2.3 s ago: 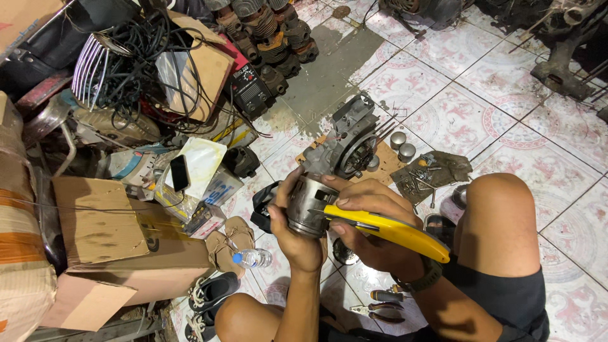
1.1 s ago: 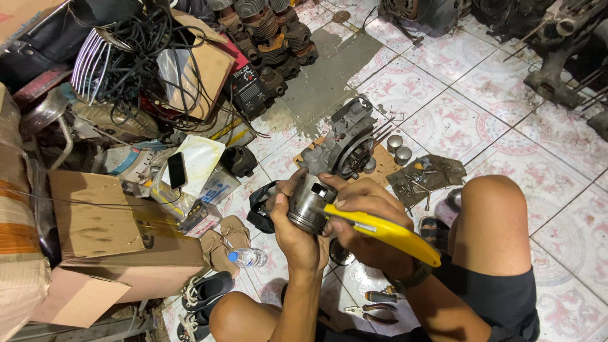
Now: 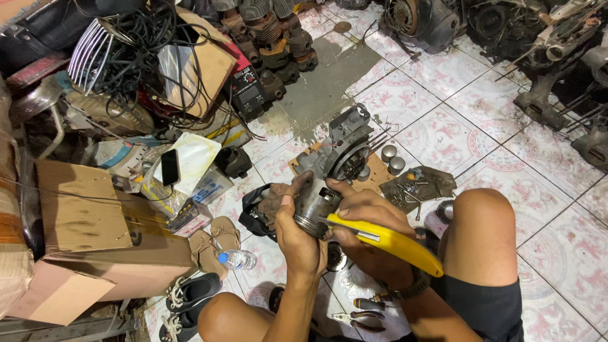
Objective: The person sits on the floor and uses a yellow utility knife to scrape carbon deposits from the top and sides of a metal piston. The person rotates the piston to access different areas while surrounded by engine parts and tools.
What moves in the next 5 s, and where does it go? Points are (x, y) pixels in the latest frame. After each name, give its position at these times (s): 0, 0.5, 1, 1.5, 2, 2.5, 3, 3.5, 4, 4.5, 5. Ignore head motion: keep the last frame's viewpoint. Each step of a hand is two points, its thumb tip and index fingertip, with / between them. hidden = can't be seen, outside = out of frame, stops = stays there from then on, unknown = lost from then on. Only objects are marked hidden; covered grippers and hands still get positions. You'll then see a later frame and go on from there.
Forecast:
right hand: (335, 228)/(342, 216) (336, 222)/(344, 212) (340, 216)/(347, 207) (341, 216)/(346, 206) (336, 224)/(343, 211) (341, 223)/(347, 210) (340, 237)/(341, 219) (340, 235)/(339, 216) (343, 231)/(342, 213) (344, 230)/(343, 214) (342, 239)/(339, 220)

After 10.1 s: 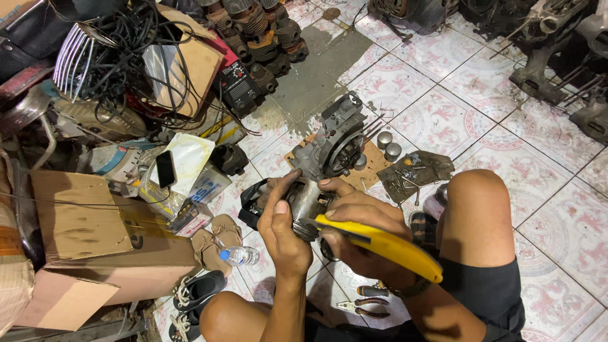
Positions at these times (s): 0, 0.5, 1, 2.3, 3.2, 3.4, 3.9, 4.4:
yellow utility knife: (383, 243) (382, 241) (383, 239) (390, 232) (385, 235) stops
right hand: (325, 234)/(327, 220) (325, 234)/(328, 217) (327, 229)/(330, 217) (334, 224)/(337, 212) (332, 229)/(332, 216) stops

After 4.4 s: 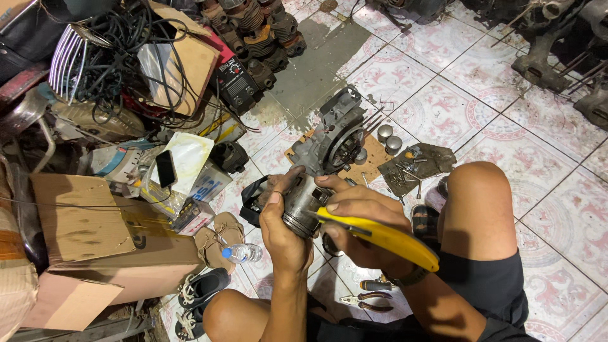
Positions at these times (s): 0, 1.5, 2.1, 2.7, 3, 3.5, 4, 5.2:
metal piston: (305, 205) (306, 206) (305, 204) (305, 204) (307, 205) (313, 195) (315, 194) (312, 200)
yellow utility knife: (381, 235) (382, 239) (383, 234) (379, 238) (385, 231) (399, 211) (405, 206) (390, 230)
left hand: (274, 196)/(294, 169) (274, 196)/(293, 171) (276, 195)/(293, 171) (274, 197)/(296, 169) (279, 197)/(298, 169) (286, 184)/(304, 155) (329, 206)/(309, 160) (283, 189)/(298, 165)
right hand: (329, 229)/(329, 216) (328, 228)/(331, 216) (330, 223)/(332, 212) (332, 225)/(328, 215) (333, 218)/(335, 208) (355, 196)/(357, 185) (361, 191)/(365, 180) (331, 221)/(335, 209)

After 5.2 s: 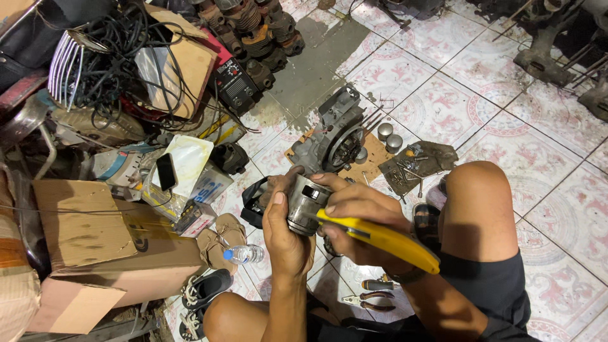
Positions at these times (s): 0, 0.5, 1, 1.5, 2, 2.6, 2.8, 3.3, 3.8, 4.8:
metal piston: (307, 205) (307, 206) (305, 208) (302, 210) stops
yellow utility knife: (382, 237) (381, 241) (378, 239) (378, 243) (380, 250) (386, 247) (385, 248) stops
left hand: (277, 195)/(292, 170) (275, 196)/(292, 173) (272, 202)/(292, 174) (261, 211)/(288, 178) (262, 213)/(286, 181) (273, 217)/(293, 183) (272, 217)/(290, 183) (273, 215)/(291, 183) (271, 210)/(291, 180) (268, 213)/(290, 181)
right hand: (323, 229)/(326, 217) (321, 234)/(323, 222) (319, 229)/(322, 217) (321, 234)/(323, 224) (320, 244)/(321, 231) (335, 236)/(333, 221) (329, 239)/(327, 223) (331, 236)/(331, 220) (325, 238)/(327, 227) (321, 239)/(324, 227)

